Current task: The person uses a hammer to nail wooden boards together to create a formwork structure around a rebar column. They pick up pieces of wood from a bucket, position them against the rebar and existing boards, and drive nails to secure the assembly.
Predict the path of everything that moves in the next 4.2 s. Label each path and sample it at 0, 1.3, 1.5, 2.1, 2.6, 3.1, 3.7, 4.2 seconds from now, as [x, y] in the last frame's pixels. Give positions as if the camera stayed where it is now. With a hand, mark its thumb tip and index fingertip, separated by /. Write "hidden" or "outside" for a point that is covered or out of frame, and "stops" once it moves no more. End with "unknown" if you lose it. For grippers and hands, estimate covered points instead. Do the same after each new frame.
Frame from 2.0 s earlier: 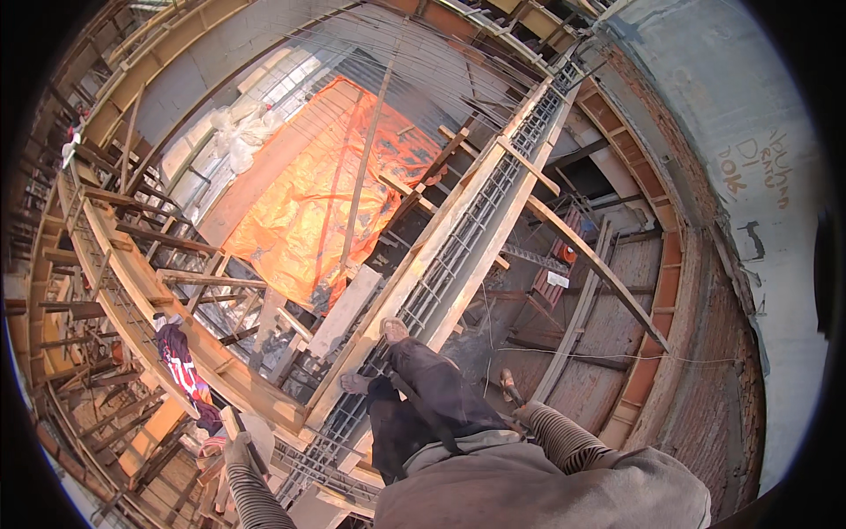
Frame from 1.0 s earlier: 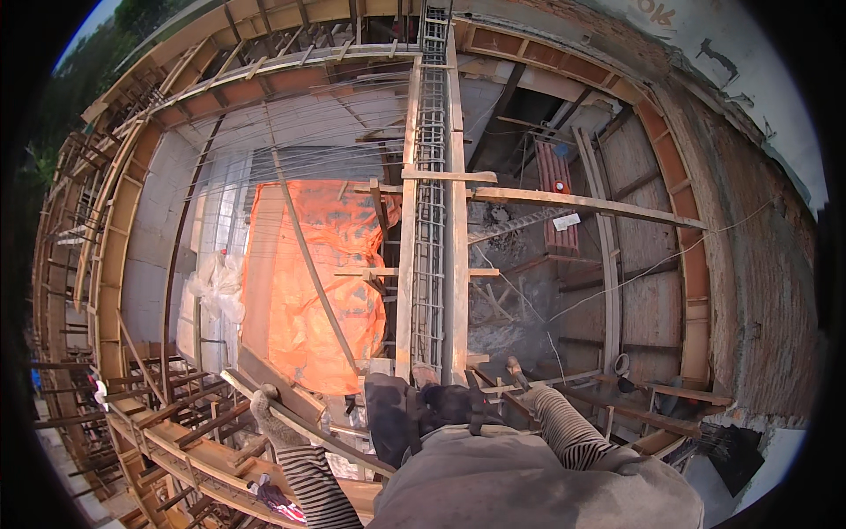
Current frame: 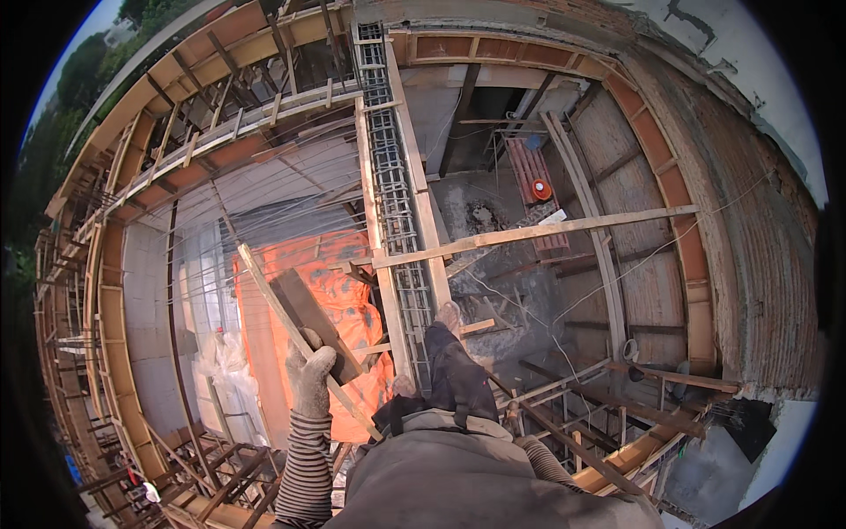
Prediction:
hammer with black and orange handle: [512, 417] [429, 242] [417, 238] [407, 234] [409, 229] [410, 238] stops
long pale wooden slat: [307, 346] [343, 256] [352, 251] [358, 221] [356, 214] [377, 216] [428, 202] [431, 197]
short brown wooden block: [315, 325] [349, 250] [357, 247] [363, 215] [359, 208] [370, 210] [376, 212] [403, 218]
left hand: [323, 351]/[317, 349] [356, 258]/[348, 257] [363, 255]/[356, 253] [370, 228]/[363, 224] [366, 217]/[360, 214] [388, 223]/[377, 220] [393, 223]/[384, 218] [399, 226]/[394, 214]
right hand: [511, 433]/[517, 437] [440, 248]/[446, 246] [432, 241]/[433, 238] [420, 236]/[422, 230] [422, 229]/[424, 226] [415, 236]/[415, 225] [430, 198]/[428, 196] [430, 190]/[429, 191]

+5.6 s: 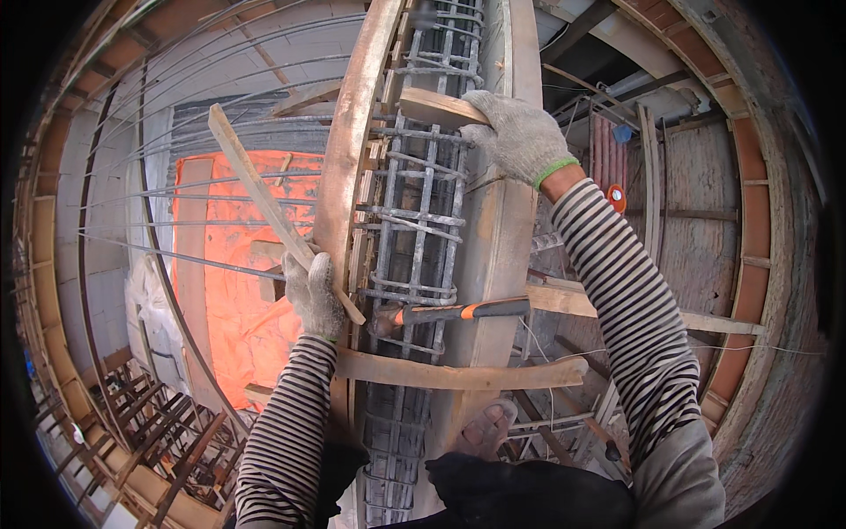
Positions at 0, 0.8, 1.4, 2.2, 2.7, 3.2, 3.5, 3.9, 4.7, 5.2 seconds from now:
hammer with black and orange handle: [451, 312] [451, 312] [451, 312] [451, 312] [451, 312] [451, 312] [451, 312] [433, 316] [440, 376] [534, 163]
long pale wooden slat: [280, 222] [271, 232] [276, 224] [325, 132] [323, 147] [407, 292] stops
short brown wooden block: [449, 112] [428, 89] [427, 89] [432, 90] [429, 88] [434, 89] [433, 87] [454, 96] stops
left hand: [320, 256]/[316, 252] [325, 266]/[315, 256] [322, 260]/[313, 254] [348, 185]/[313, 156] [321, 218]/[314, 209] [382, 224]/[383, 189] [419, 107]/[426, 71] [429, 106]/[420, 81] [421, 104]/[417, 80] [422, 104]/[420, 81]
right hand: [464, 132]/[476, 99] [444, 97]/[448, 78] [434, 99]/[439, 83] [427, 95]/[428, 84] [431, 100]/[440, 82] [435, 102]/[444, 85] [434, 97]/[442, 74] [458, 327]/[450, 304] [473, 388]/[468, 366] [517, 168]/[510, 177]

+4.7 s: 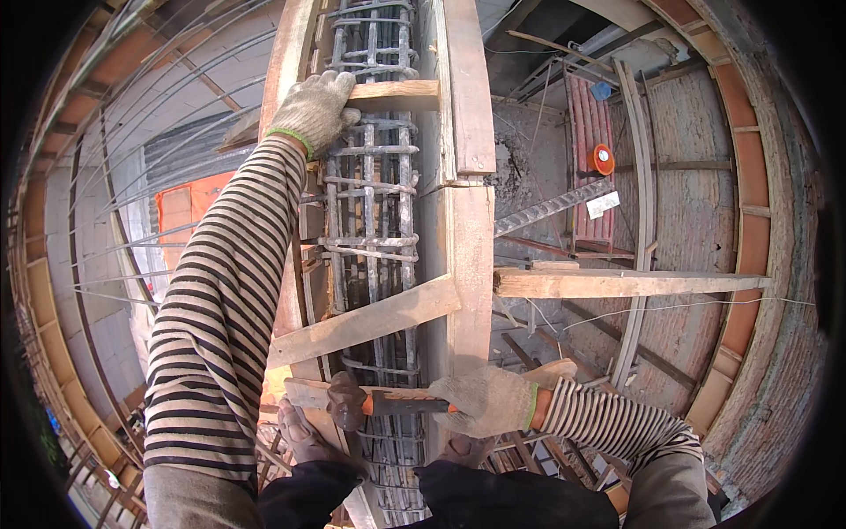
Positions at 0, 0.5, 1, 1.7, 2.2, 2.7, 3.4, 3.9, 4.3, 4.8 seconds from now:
hammer with black and orange handle: [410, 403] [482, 160] [499, 111] [444, 118] [438, 108] [479, 240] [535, 223] [507, 197] [509, 203] [481, 150]
left hand: [352, 112]/[343, 86] [353, 111]/[347, 86] [360, 102]/[358, 78] [347, 111]/[348, 86] [347, 110]/[353, 80] [340, 108]/[351, 83] [261, 140]/[248, 120] [339, 107]/[351, 81] [340, 102]/[349, 75] [326, 102]/[342, 76]
right hand: [446, 411]/[438, 390] [462, 170]/[456, 182] [512, 172]/[504, 150] [449, 157]/[470, 153] [445, 151]/[467, 149] [470, 300]/[486, 267] [519, 248]/[518, 260] [494, 238]/[501, 244] [506, 227]/[504, 237] [469, 156]/[463, 172]

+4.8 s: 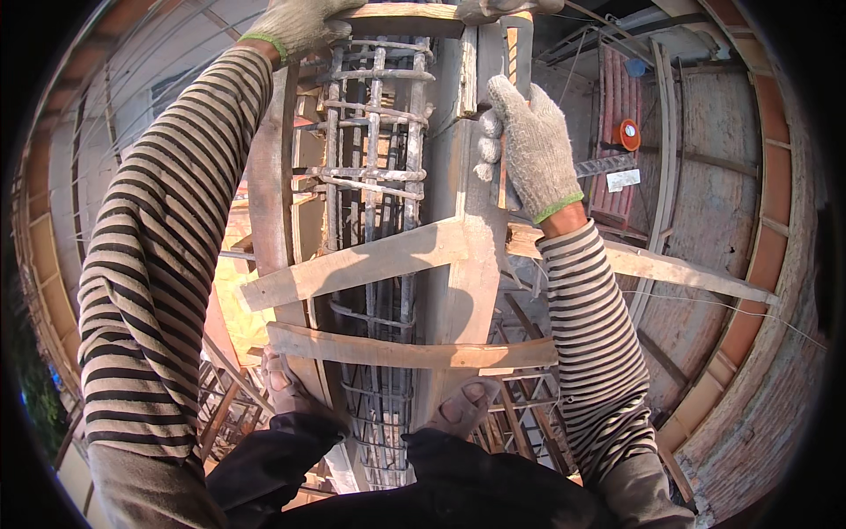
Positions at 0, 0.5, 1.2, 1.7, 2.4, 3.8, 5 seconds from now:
hammer with black and orange handle: [512, 82] [532, 87] [462, 53] [557, 188] [566, 267] [590, 245] [620, 135]
long pale wooden slat: [357, 266] [357, 266] [357, 266] [357, 266] [380, 121] [385, 141] [403, 47]
left hand: [338, 24]/outside [329, 14]/outside [336, 17]/[335, 6] [381, 205]/[364, 147] [381, 148]/[371, 147] [408, 148]/[383, 147] [381, 41]/[410, 15]
right hand: [496, 85]/[488, 105] [505, 142]/[504, 100] [460, 89]/[466, 60] [528, 228]/[546, 219] [540, 302]/[546, 300] [571, 270]/[561, 265] [582, 182]/[603, 153]

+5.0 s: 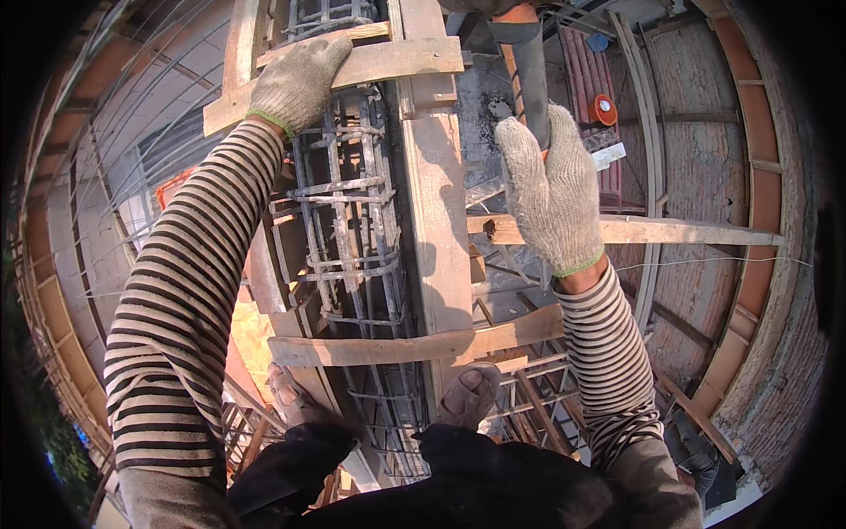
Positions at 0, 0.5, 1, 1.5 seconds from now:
hammer with black and orange handle: [531, 93] [493, 97] [485, 75] [505, 68]
right hand: [504, 146]/[523, 115] [500, 141]/[508, 114] [511, 145]/[505, 99] [521, 136]/[510, 97]

